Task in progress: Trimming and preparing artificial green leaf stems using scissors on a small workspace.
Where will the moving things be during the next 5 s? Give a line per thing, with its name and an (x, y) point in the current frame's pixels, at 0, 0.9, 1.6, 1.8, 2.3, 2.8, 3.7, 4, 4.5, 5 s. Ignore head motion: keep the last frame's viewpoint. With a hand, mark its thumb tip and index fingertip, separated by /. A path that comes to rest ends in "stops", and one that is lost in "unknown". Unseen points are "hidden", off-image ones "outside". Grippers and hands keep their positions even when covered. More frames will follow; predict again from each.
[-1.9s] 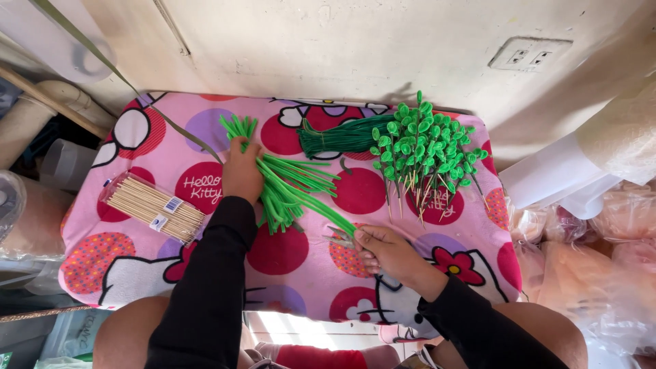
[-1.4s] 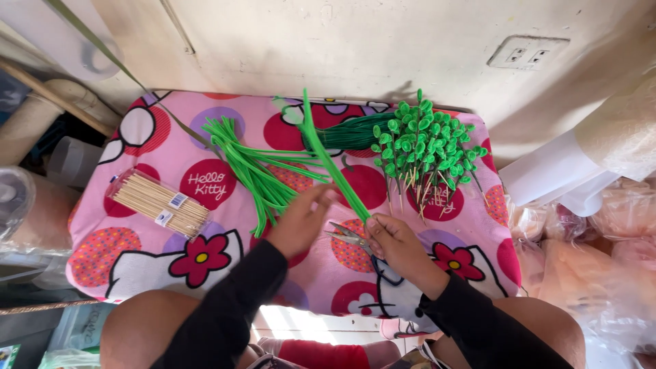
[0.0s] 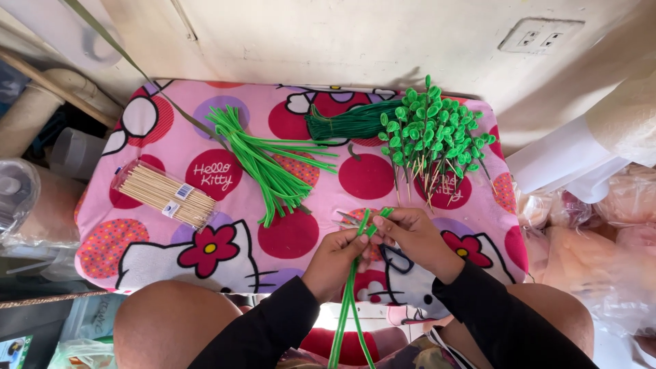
small bunch of a few green pipe cleaners: (350, 287) (362, 290) (363, 288) (363, 289) (362, 289) (363, 289) (364, 293) stops
left hand: (367, 236)/(372, 252) (371, 239)/(384, 247) (373, 242)/(388, 246) (373, 244)/(388, 247) (373, 244)/(386, 248) (375, 245)/(385, 258) (375, 250)/(391, 257) (377, 255)/(390, 267) (374, 248)/(388, 260) (378, 247)/(391, 259)
right hand: (374, 221)/(379, 238) (366, 228)/(383, 257) (373, 227)/(363, 240) (375, 225)/(383, 247) (374, 226)/(370, 245) (374, 227)/(377, 249) (378, 227)/(379, 244) (372, 238)/(368, 243) (374, 238)/(370, 244) (372, 235)/(366, 239)

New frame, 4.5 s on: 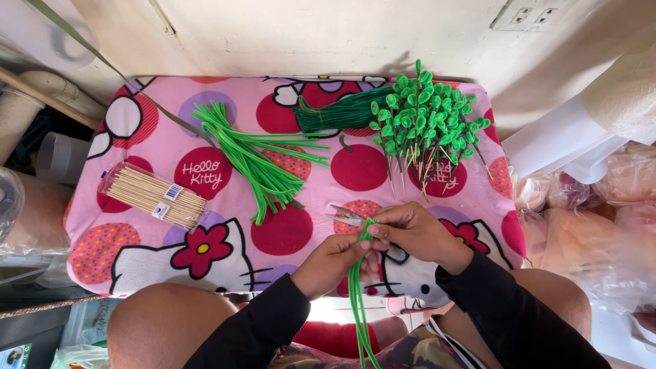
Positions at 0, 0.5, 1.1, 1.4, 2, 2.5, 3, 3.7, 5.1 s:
small bunch of a few green pipe cleaners: (355, 290) (355, 290) (353, 288) (351, 288) (354, 287) (370, 281) (391, 225) (379, 288) (376, 246)
left hand: (369, 241)/(383, 253) (372, 240)/(386, 252) (367, 234)/(376, 250) (367, 233)/(374, 251) (369, 238)/(377, 252) (374, 242)/(389, 248) (380, 253)/(398, 259) (383, 236)/(389, 253) (381, 239)/(390, 255)
right hand: (367, 231)/(363, 238) (364, 228)/(359, 233) (360, 228)/(350, 235) (361, 230)/(352, 233) (363, 228)/(351, 231) (377, 204)/(368, 209) (431, 153)/(419, 154) (370, 218)/(366, 234) (405, 179)/(394, 185)

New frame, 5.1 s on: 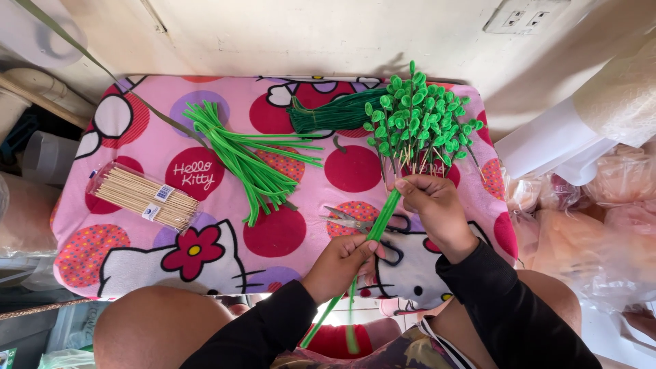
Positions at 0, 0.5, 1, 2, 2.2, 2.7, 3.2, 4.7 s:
small bunch of a few green pipe cleaners: (369, 249) (405, 224) (418, 208) (422, 221) (421, 231) (428, 242) (417, 246) (358, 280)
left hand: (374, 242)/(384, 258) (386, 264)/(395, 273) (370, 269)/(394, 268) (366, 299)/(404, 307) (372, 312)/(407, 322) (386, 338)/(407, 334) (371, 330)/(414, 324) (368, 238)/(370, 255)
right hand: (399, 182)/(388, 188) (454, 149)/(444, 153) (472, 139)/(462, 143) (474, 139)/(463, 145) (464, 144)/(455, 155) (464, 154)/(455, 159) (446, 158)/(441, 167) (360, 230)/(353, 226)

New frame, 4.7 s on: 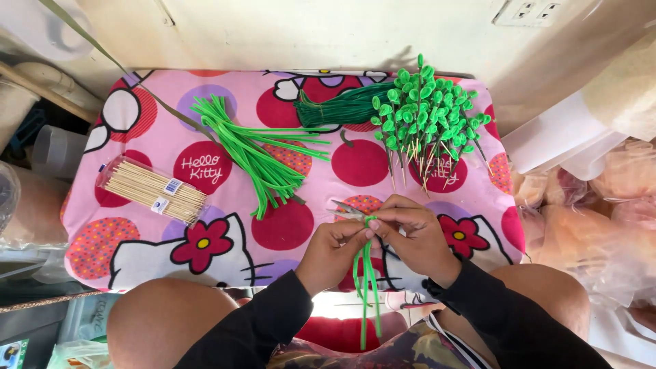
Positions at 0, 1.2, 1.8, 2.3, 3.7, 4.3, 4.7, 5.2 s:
small bunch of a few green pipe cleaners: (367, 272) (411, 224) (421, 213) (437, 191) (407, 213) (363, 242) (354, 226) (352, 222)
left hand: (377, 230)/(379, 248) (395, 273)/(398, 267) (388, 271)/(387, 264) (381, 254)/(386, 250) (401, 293)/(413, 294) (371, 242)/(371, 236) (358, 216)/(358, 210) (354, 209)/(355, 202)
right hand: (369, 222)/(363, 218) (450, 148)/(448, 152) (473, 134)/(472, 136) (494, 126)/(492, 129) (438, 146)/(437, 153) (359, 224)/(357, 221) (360, 212)/(360, 201) (350, 219)/(344, 222)

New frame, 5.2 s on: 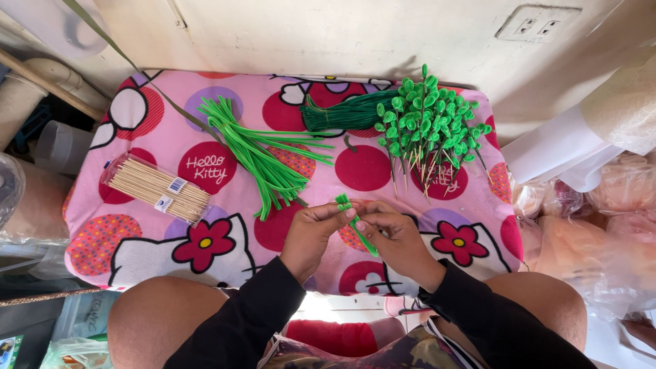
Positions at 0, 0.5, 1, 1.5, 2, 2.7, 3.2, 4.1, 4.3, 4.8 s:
left hand: (359, 212)/(361, 206) (364, 217)/(364, 208) (365, 221)/(366, 213) (360, 218)/(362, 213) (357, 213)/(360, 207) (358, 222)/(356, 193) (356, 220)/(353, 195) (357, 221)/(356, 211) stops
right hand: (355, 222)/(349, 225) (357, 222)/(354, 223) (358, 224)/(355, 224) (355, 225)/(350, 237) (357, 221)/(354, 242) (362, 221)/(361, 243) (361, 221)/(359, 243) (355, 227)/(354, 249) stops

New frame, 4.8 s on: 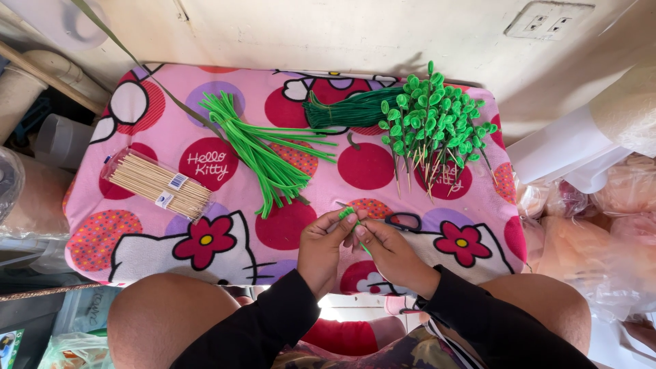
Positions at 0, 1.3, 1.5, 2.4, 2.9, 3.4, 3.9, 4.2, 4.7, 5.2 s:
small bunch of a few green pipe cleaners: (353, 220) (369, 253) (368, 252) (357, 238) (356, 226) (342, 215) (334, 210) (338, 208) (336, 210) (326, 215)
left hand: (359, 215)/(360, 206) (366, 220)/(370, 219) (365, 220)/(367, 212) (348, 203)/(351, 201) (355, 208)/(359, 205) (335, 192)/(338, 187) (321, 183)/(321, 180) (321, 182)/(322, 177) (362, 219)/(388, 222) (321, 188)/(324, 211)
right hand: (353, 221)/(357, 246) (365, 227)/(349, 237) (362, 228)/(357, 249) (367, 221)/(341, 252) (355, 237)/(352, 255) (359, 245)/(361, 267) (353, 246)/(359, 250) (360, 241)/(359, 244) (361, 243)/(357, 243) (349, 248)/(352, 255)

